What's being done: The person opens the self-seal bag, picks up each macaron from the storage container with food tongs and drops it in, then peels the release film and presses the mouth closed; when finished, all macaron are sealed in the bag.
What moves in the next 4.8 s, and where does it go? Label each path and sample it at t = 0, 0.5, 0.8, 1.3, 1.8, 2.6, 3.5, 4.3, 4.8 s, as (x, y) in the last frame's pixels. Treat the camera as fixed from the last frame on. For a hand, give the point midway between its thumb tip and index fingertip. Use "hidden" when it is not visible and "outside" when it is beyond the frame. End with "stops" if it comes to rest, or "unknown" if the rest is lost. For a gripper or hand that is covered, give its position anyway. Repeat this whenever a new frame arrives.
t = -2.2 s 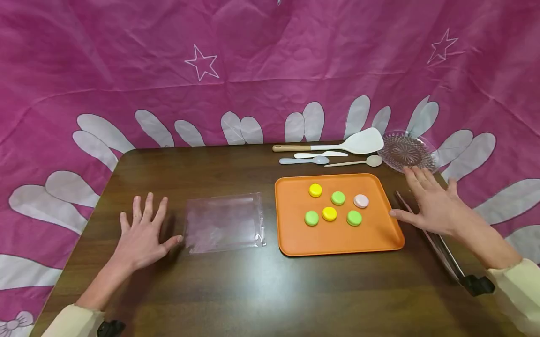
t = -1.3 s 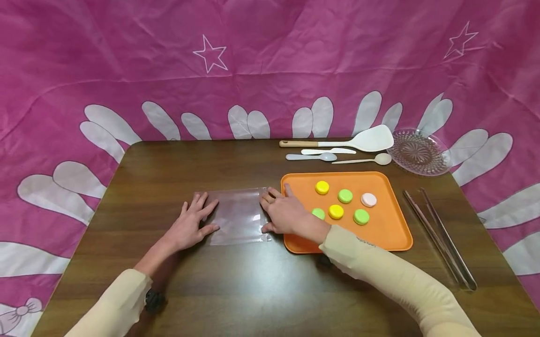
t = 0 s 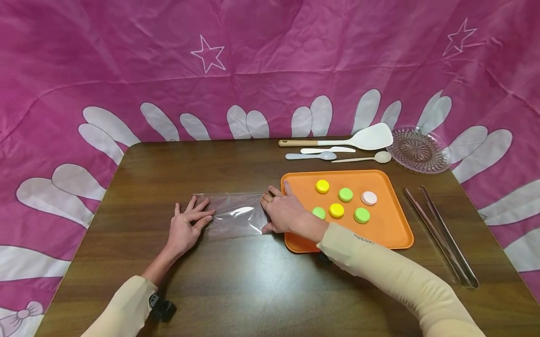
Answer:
metal food tongs: (442, 236) (442, 236) (442, 236) (441, 231) (441, 229) (426, 224) (423, 223) (412, 219) (352, 213)
pink macaron: (369, 198) (369, 198) (369, 198) (369, 198) (369, 198) (369, 198) (369, 198) (355, 194) (295, 202)
right hand: (258, 216) (276, 201) (369, 191) (438, 227) (437, 223) (423, 223) (416, 221) (405, 218) (345, 212)

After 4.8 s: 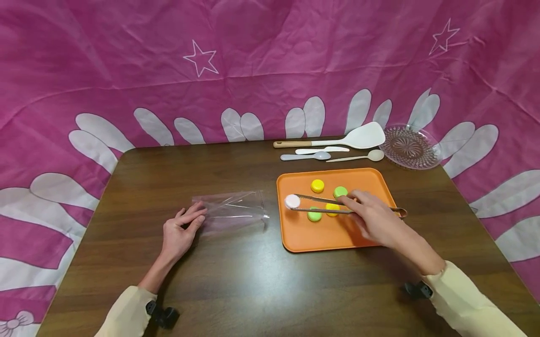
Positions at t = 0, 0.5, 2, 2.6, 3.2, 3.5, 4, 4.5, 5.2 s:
metal food tongs: (348, 206) (296, 202) (252, 207) (278, 203) (375, 204) (407, 212) (424, 225) (418, 226) (416, 226)
pink macaron: (292, 201) (245, 208) (208, 204) stops
right hand: (342, 209) (290, 207) (247, 207) (273, 206) (366, 208) (398, 214) (415, 226) (406, 226) (404, 226)

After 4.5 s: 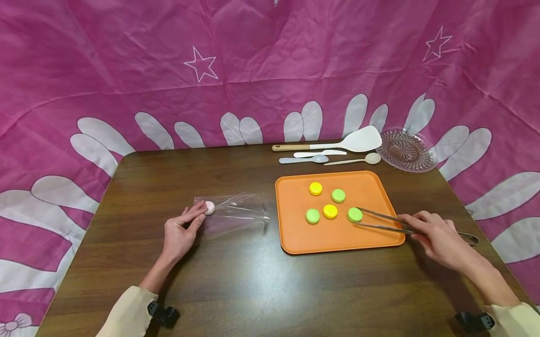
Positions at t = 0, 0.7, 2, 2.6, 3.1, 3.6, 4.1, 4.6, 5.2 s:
metal food tongs: (413, 227) (412, 227) (388, 211) (317, 202) (281, 203) (259, 207) (251, 208) (253, 208) (284, 205)
green macaron: (354, 214) (354, 214) (330, 205) (266, 209) (232, 214) (212, 221) (207, 223) stops
right hand: (403, 228) (400, 227) (375, 213) (308, 205) (273, 205) (251, 211) (241, 211) (243, 211) (277, 206)

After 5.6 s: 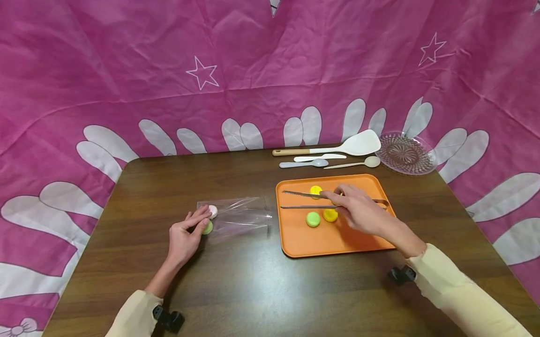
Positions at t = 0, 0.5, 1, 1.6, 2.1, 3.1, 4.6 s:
metal food tongs: (334, 201) (389, 207) (398, 210) (393, 210) (392, 209) (388, 207) (277, 209)
green macaron: (338, 199) (338, 199) (338, 199) (338, 199) (338, 199) (332, 198) (227, 224)
right hand: (327, 202) (381, 208) (391, 213) (386, 212) (383, 212) (379, 209) (269, 213)

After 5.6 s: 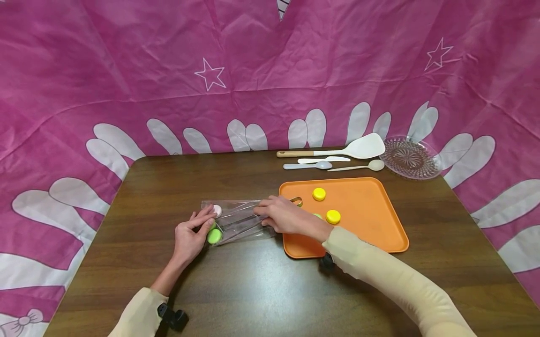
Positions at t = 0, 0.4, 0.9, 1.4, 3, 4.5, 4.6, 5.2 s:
metal food tongs: (261, 215) (274, 212) (349, 203) (374, 203) (368, 202) (356, 202) (345, 204) (296, 210)
yellow macaron: (319, 194) (319, 194) (319, 194) (319, 194) (316, 195) (305, 199) (293, 204) (249, 216)
right hand: (255, 220) (271, 217) (343, 206) (368, 206) (360, 204) (346, 205) (336, 206) (287, 212)

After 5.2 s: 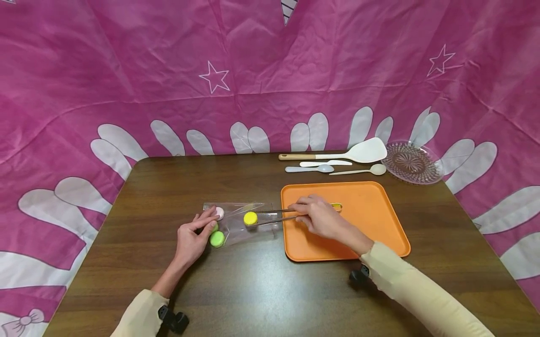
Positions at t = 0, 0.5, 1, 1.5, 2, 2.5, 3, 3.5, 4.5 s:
metal food tongs: (298, 213) (273, 215) (271, 216) (289, 214) (349, 212) (387, 223) (391, 227) (390, 228) (347, 214)
yellow macaron: (251, 218) (227, 222) stops
yellow macaron: (335, 220) (335, 220) (335, 220) (335, 220) (335, 220) (335, 220) (335, 220) (335, 220) (293, 214)
right hand: (289, 214) (265, 216) (262, 217) (285, 214) (342, 214) (377, 225) (382, 230) (378, 231) (338, 215)

